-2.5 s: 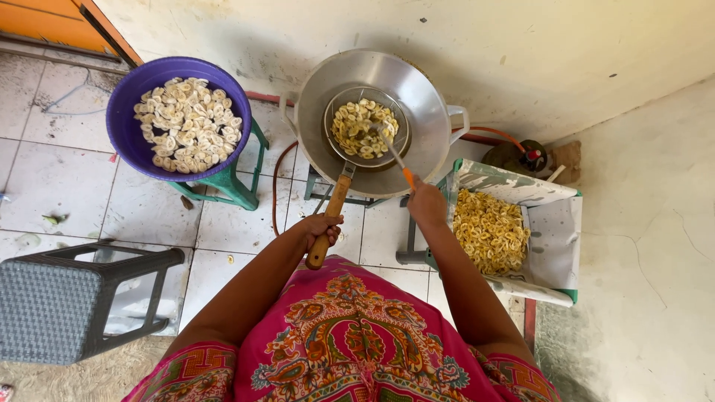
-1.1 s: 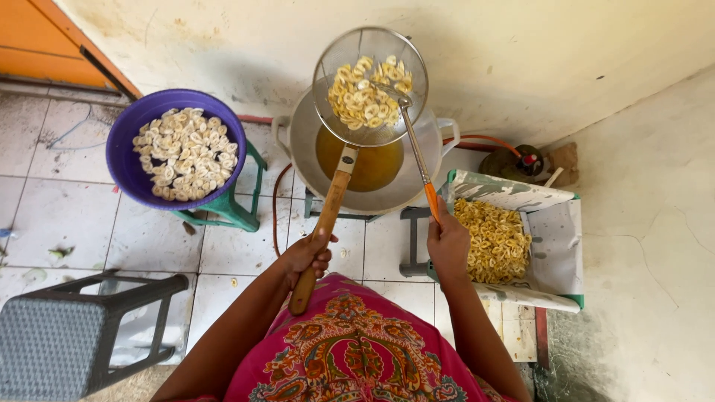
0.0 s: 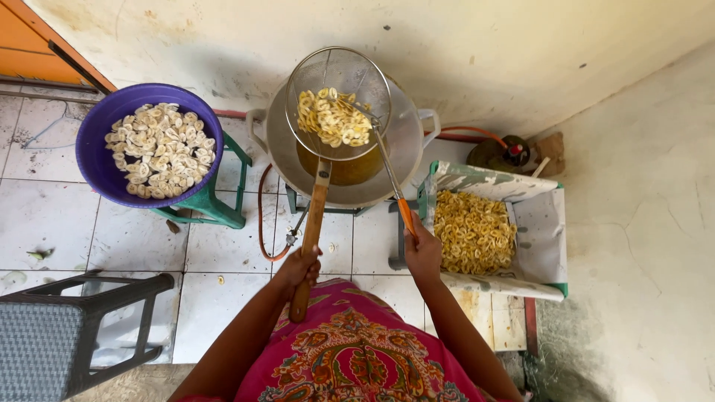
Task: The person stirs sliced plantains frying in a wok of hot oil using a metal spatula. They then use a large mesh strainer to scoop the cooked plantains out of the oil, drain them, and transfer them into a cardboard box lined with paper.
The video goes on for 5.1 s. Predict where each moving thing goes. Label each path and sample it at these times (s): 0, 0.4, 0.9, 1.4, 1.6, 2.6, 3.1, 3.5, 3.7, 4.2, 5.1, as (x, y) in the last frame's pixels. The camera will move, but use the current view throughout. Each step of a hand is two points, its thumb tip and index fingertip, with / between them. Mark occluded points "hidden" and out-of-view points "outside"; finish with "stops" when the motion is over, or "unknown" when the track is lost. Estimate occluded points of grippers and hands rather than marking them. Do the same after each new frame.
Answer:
metal spatula with orange handle: (387, 163) (388, 161) (375, 154) (349, 152) (344, 144) (364, 141) (373, 137) (357, 139) (354, 138) (343, 139) (331, 128)
left hand: (316, 246)/(321, 255) (320, 247)/(326, 254) (336, 239)/(342, 250) (340, 234)/(347, 248) (334, 233)/(340, 247) (298, 226)/(300, 240) (298, 227)/(304, 243) (314, 236)/(322, 255) (317, 238)/(323, 255) (317, 244)/(320, 257) (314, 241)/(316, 253)
right hand: (409, 232)/(413, 213) (410, 235)/(413, 216) (374, 226)/(378, 231) (330, 211)/(338, 220) (340, 205)/(341, 215) (384, 198)/(391, 181) (344, 221)/(351, 227) (301, 213)/(317, 218) (302, 214)/(320, 221) (298, 216)/(315, 219) (289, 213)/(307, 215)

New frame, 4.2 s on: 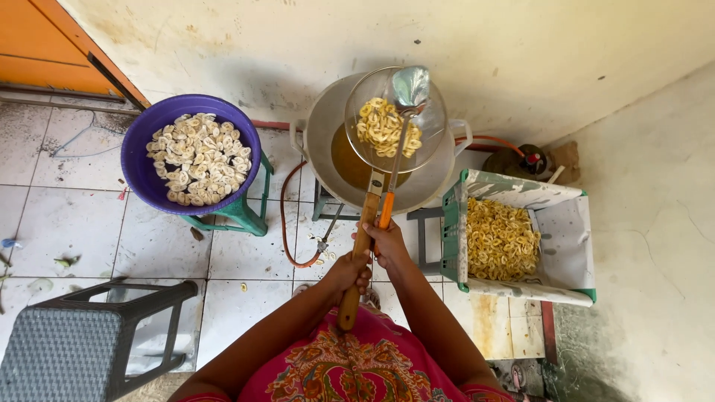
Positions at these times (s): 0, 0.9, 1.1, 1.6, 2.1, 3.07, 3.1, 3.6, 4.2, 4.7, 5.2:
mesh strainer with wooden handle: (378, 174) (373, 168) (374, 166) (375, 162) (376, 163) (371, 158) (369, 164) (373, 161) (375, 163) (398, 180) (393, 183)
metal spatula with orange handle: (400, 147) (388, 137) (387, 140) (387, 135) (387, 133) (381, 137) (380, 140) (383, 135) (443, 158) (491, 171) (496, 162)
batch of fried plantain slices: (387, 128) (390, 126) (392, 127) (396, 115) (392, 118) (393, 104) (390, 111) (399, 111) (405, 114) (417, 141) (405, 146)
left hand: (369, 250)/(370, 262) (364, 246)/(365, 258) (364, 245)/(365, 256) (363, 247)/(362, 258) (363, 247)/(363, 258) (360, 244)/(359, 254) (360, 244)/(359, 254) (358, 247)/(356, 257) (345, 244)/(347, 254) (381, 254)/(381, 263) (387, 251)/(389, 258)
right hand: (355, 222)/(371, 224) (346, 219)/(362, 221) (349, 218)/(365, 220) (348, 217)/(363, 217) (350, 216)/(365, 218) (344, 214)/(359, 215) (344, 214)/(359, 215) (347, 216)/(359, 217) (416, 231)/(418, 244) (488, 237)/(473, 251) (497, 226)/(482, 240)

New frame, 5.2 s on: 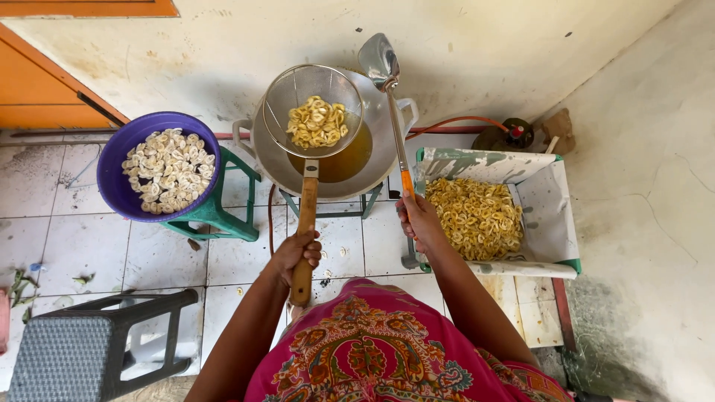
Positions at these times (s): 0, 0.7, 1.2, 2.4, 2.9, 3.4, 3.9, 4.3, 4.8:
mesh strainer with wooden handle: (312, 161) (309, 143) (306, 151) (469, 174) (507, 190) (501, 176) (465, 168) (453, 166) (456, 170)
metal spatula with orange handle: (395, 124) (382, 109) (379, 109) (529, 209) (531, 244) (520, 228) (484, 217) (470, 217) (468, 219)
batch of fried plantain slices: (316, 123) (320, 105) (316, 113) (509, 155) (545, 186) (537, 176) (499, 165) (484, 167) (493, 174)
left hand: (313, 228)/(317, 235) (305, 211)/(309, 219) (302, 220)/(307, 228) (406, 240)/(402, 244) (454, 237)/(444, 240) (452, 226)/(439, 231) (417, 227)/(402, 224) (402, 225)/(387, 222) (400, 226)/(386, 223)
right hand: (406, 189)/(398, 205) (393, 173)/(383, 189) (388, 174)/(379, 190) (523, 278)/(511, 279) (519, 292)/(512, 294) (509, 273)/(503, 276) (480, 265)/(476, 270) (465, 262)/(462, 270) (467, 267)/(466, 275)

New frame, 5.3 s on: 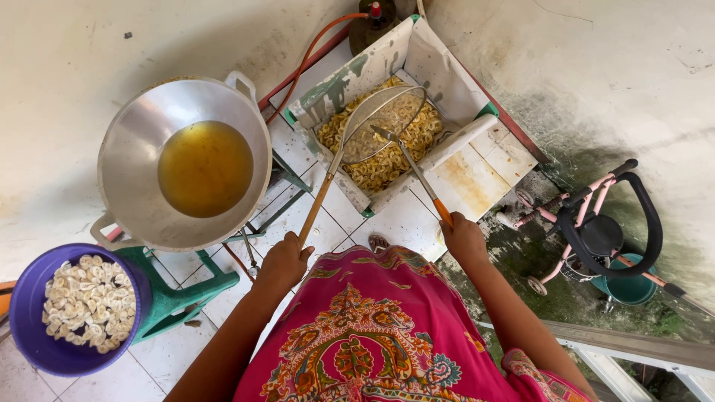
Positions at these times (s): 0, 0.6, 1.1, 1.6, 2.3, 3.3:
mesh strainer with wooden handle: (337, 159) (336, 156) (331, 161) (336, 150) (299, 154) (279, 155)
metal spatula with orange handle: (414, 169) (411, 179) (401, 163) (406, 174) (439, 149) (414, 127)
left hand: (311, 249)/(299, 251) (307, 252)/(292, 253) (308, 251)/(298, 258) (312, 246)/(301, 249) (289, 253)/(282, 260) (284, 258)/(281, 268)
right hand: (441, 223)/(448, 222) (442, 234)/(450, 230) (430, 224)/(438, 218) (442, 231)/(448, 222) (464, 185)/(460, 167) (442, 161)/(441, 148)

